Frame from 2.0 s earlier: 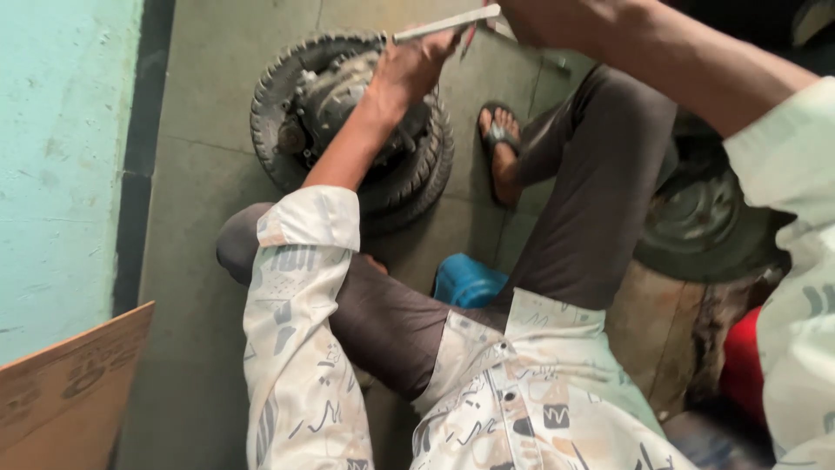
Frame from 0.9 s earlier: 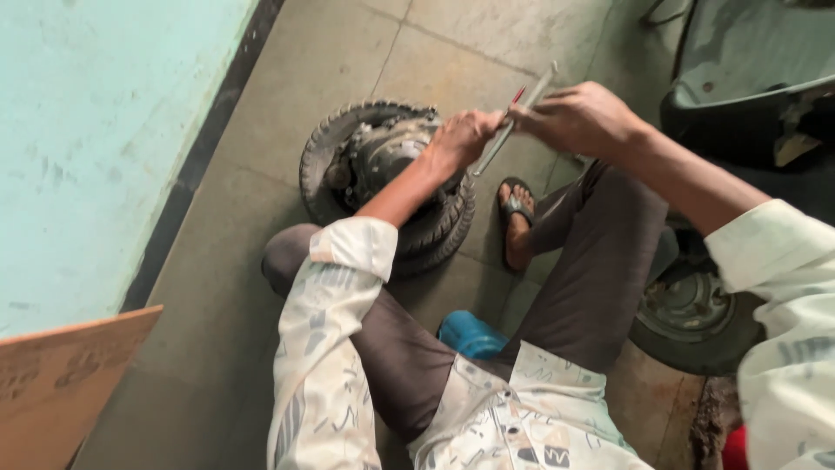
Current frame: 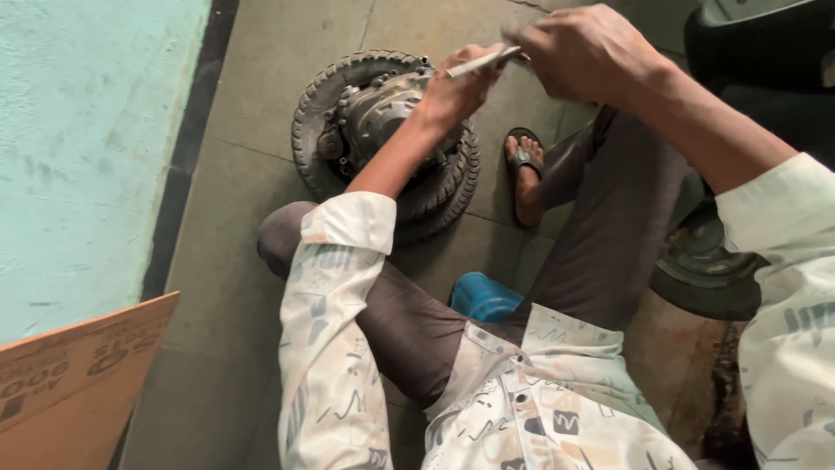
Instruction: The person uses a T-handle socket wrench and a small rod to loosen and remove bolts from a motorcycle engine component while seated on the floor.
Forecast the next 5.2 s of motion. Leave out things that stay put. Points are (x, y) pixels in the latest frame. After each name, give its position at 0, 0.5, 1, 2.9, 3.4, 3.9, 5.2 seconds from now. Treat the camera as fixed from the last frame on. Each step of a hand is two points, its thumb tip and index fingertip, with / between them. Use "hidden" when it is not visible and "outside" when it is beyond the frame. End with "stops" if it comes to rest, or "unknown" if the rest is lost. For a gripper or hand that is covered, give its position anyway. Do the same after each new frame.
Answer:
metal T-handle socket wrench: (502, 55) (520, 62) (521, 56) (491, 56) (506, 55) (506, 57) (508, 74)
left hand: (498, 58)/(498, 60) (502, 66)/(502, 68) (509, 63)/(504, 69) (494, 66)/(497, 64) (491, 62)/(488, 78) (489, 71)/(498, 68) (489, 85)/(485, 88)
right hand: (527, 61)/(515, 21) (524, 50)/(551, 48) (546, 49)/(557, 30) unknown

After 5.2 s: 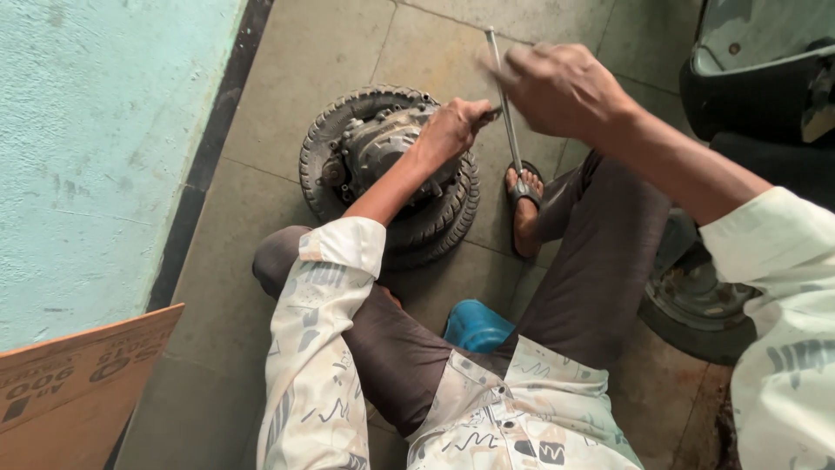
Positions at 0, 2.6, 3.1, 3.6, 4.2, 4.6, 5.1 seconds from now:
metal T-handle socket wrench: (502, 104) (507, 100) (490, 105) (497, 104) (485, 129) (482, 110) (490, 104)
left hand: (488, 114)/(483, 117) (509, 107)/(503, 96) (509, 107)/(502, 101) (495, 102)/(493, 106) (486, 122)/(488, 124) (490, 121)/(497, 119) (487, 119)/(488, 120)
right hand: (505, 92)/(507, 67) (518, 97)/(526, 93) (520, 97)/(527, 95) (523, 97)/(519, 92) (488, 131)/(497, 117) (487, 111)/(496, 115) (485, 121)/(473, 75)

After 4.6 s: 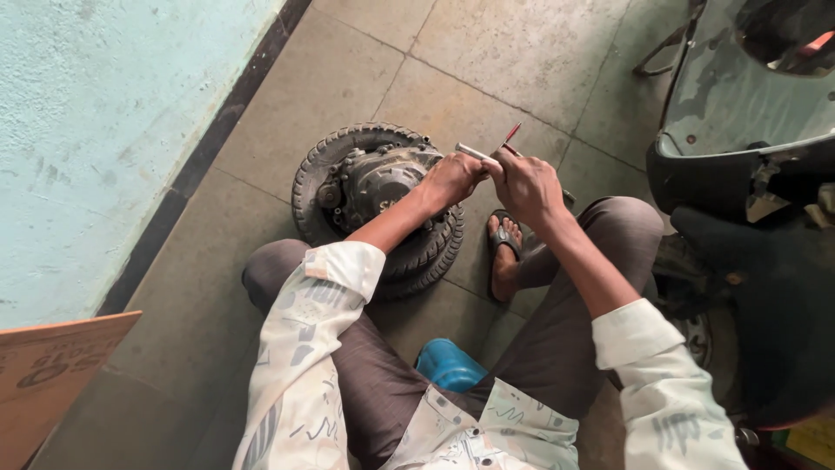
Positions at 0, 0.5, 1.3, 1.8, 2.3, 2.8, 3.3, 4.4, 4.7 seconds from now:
metal T-handle socket wrench: (483, 159) (491, 156) (500, 158) (497, 170) (482, 174) (484, 163) (489, 140) (497, 159) (482, 149)
left hand: (489, 171)/(496, 170) (486, 169)/(487, 170) (482, 163)/(476, 168) (477, 170)/(473, 171) (468, 168)/(477, 172) (468, 162)/(477, 164) (475, 150)/(485, 148) (473, 158)/(476, 160) (473, 153)/(478, 155)
right hand: (488, 160)/(496, 165) (485, 168)/(479, 127) (500, 138)/(525, 106) (513, 172)/(496, 157) (491, 174)/(507, 167) (491, 174)/(507, 158) (490, 140)/(501, 158) (516, 157)/(511, 141) (505, 151)/(510, 147)

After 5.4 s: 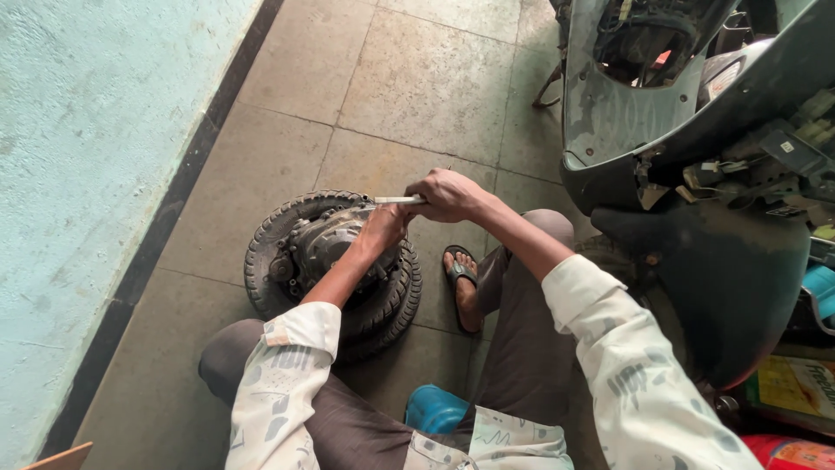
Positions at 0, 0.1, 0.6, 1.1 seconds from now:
right hand: (412, 207)/(414, 203) (417, 203)/(415, 201) (408, 207)/(399, 164) (429, 212)/(420, 200)

